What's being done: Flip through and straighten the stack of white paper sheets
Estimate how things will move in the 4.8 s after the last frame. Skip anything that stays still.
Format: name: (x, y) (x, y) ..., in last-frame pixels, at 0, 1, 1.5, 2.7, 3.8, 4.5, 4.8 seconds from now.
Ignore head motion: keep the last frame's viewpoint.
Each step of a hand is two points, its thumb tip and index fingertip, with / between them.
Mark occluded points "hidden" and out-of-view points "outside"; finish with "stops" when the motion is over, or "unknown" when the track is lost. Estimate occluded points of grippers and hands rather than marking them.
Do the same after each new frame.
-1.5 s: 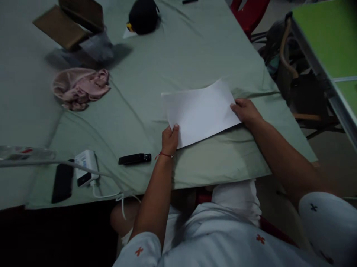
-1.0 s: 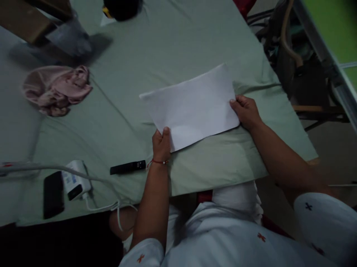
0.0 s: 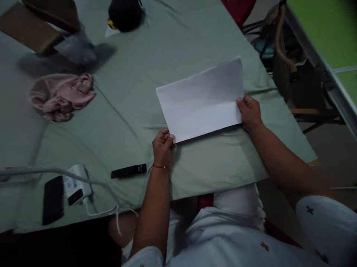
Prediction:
stack of white paper sheets: (202, 101) (201, 100) (203, 99) (199, 108) (197, 105) (193, 118) (197, 125)
left hand: (176, 134)/(171, 131) (176, 132)/(173, 137) (174, 133)/(173, 138) (165, 130)/(167, 138) (171, 131)/(170, 134) (165, 130)/(168, 132) (173, 135)/(169, 130)
right hand: (234, 97)/(235, 103) (234, 99)/(236, 103) (235, 97)/(235, 101) (233, 100)/(236, 105) (231, 100)/(234, 104) (229, 105)/(232, 106) (227, 106)/(237, 110)

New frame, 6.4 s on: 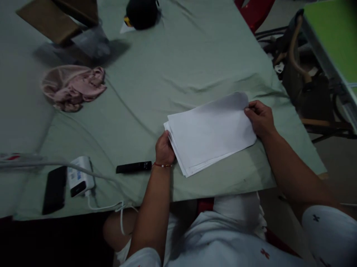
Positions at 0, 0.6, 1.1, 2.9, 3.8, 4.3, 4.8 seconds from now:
stack of white paper sheets: (212, 133) (213, 133) (213, 134) (210, 137) (211, 113) (216, 132) (219, 136)
left hand: (168, 130)/(174, 129) (174, 138)/(175, 133) (175, 140)/(174, 133) (169, 128)/(175, 127) (184, 135)/(178, 125) (186, 151)/(179, 143) (185, 150)/(183, 144)
right hand: (241, 109)/(246, 110) (241, 109)/(246, 110) (241, 108)/(247, 110) (238, 113)/(241, 115) (239, 120)/(243, 118) (246, 129)/(244, 121) (242, 134)/(248, 128)

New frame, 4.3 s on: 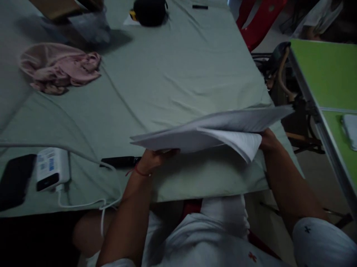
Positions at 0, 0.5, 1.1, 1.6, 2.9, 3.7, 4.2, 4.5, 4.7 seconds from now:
stack of white paper sheets: (212, 134) (214, 139) (205, 126) (200, 128) (197, 149) (195, 145) (176, 141) (172, 140) (173, 139)
left hand: (181, 150)/(174, 142) (180, 149)/(178, 144) (176, 138)/(175, 138) (166, 135)/(167, 141) unknown
right hand: (240, 134)/(237, 128) (235, 139)/(241, 134) (230, 128)/(232, 128) (224, 135)/(227, 133) (226, 157)/(229, 158) (219, 157)/(224, 156) (196, 152)/(203, 150) (193, 149)/(199, 149) (193, 147)/(198, 148)

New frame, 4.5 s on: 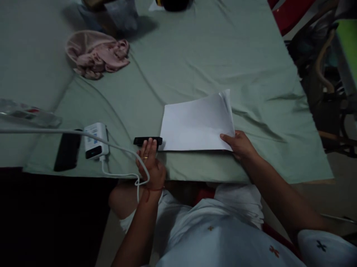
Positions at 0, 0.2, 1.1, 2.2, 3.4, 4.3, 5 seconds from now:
stack of white paper sheets: (197, 125) (197, 124) (226, 105) (236, 102) (236, 98) (242, 98) (230, 120)
left hand: (157, 160)/(155, 140) (158, 162)/(159, 141) (202, 115)/(199, 122) (205, 121)/(200, 123) (202, 117)/(197, 127) (200, 124)/(193, 113) (202, 118)/(198, 120)
right hand: (217, 135)/(221, 136) (218, 133)/(220, 136) (254, 114)/(257, 117) (265, 109)/(263, 109) (267, 109)/(269, 109) (274, 107)/(279, 110) (263, 112)/(269, 112)

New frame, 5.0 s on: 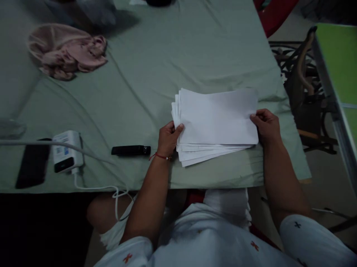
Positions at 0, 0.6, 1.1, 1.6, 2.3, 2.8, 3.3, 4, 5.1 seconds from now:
stack of white paper sheets: (216, 124) (217, 124) (221, 123) (217, 125) (214, 120) (221, 141) (213, 122) (208, 134) (211, 113)
left hand: (185, 123)/(183, 125) (184, 126)/(182, 121) (179, 132)/(179, 120) (177, 124)/(175, 119) (179, 127)/(173, 118) (186, 148)/(189, 138) (179, 138)/(180, 137) (181, 140)/(181, 135) (178, 135)/(180, 132)
right hand: (249, 115)/(254, 115) (251, 114)/(256, 116) (257, 118)/(262, 116) (254, 120)/(257, 116) (245, 126)/(245, 115) (245, 140)/(242, 135) (237, 127)/(240, 118) (235, 133)/(236, 128) (244, 119)/(243, 119)

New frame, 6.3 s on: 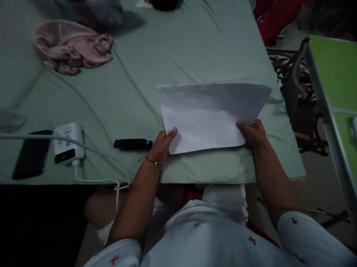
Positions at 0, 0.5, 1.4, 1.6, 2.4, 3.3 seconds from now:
stack of white paper sheets: (212, 117) (212, 128) (196, 143) (200, 146) (202, 145) (188, 125)
left hand: (180, 129)/(183, 130) (183, 144)/(179, 137) (179, 167)/(174, 185) (178, 167)/(174, 183) (167, 164)/(165, 164) (141, 163)/(136, 140)
right hand: (235, 124)/(238, 123) (233, 136)/(238, 127) (232, 152)/(233, 153) (237, 159)/(237, 159) (228, 164)/(237, 172) (207, 143)/(214, 142)

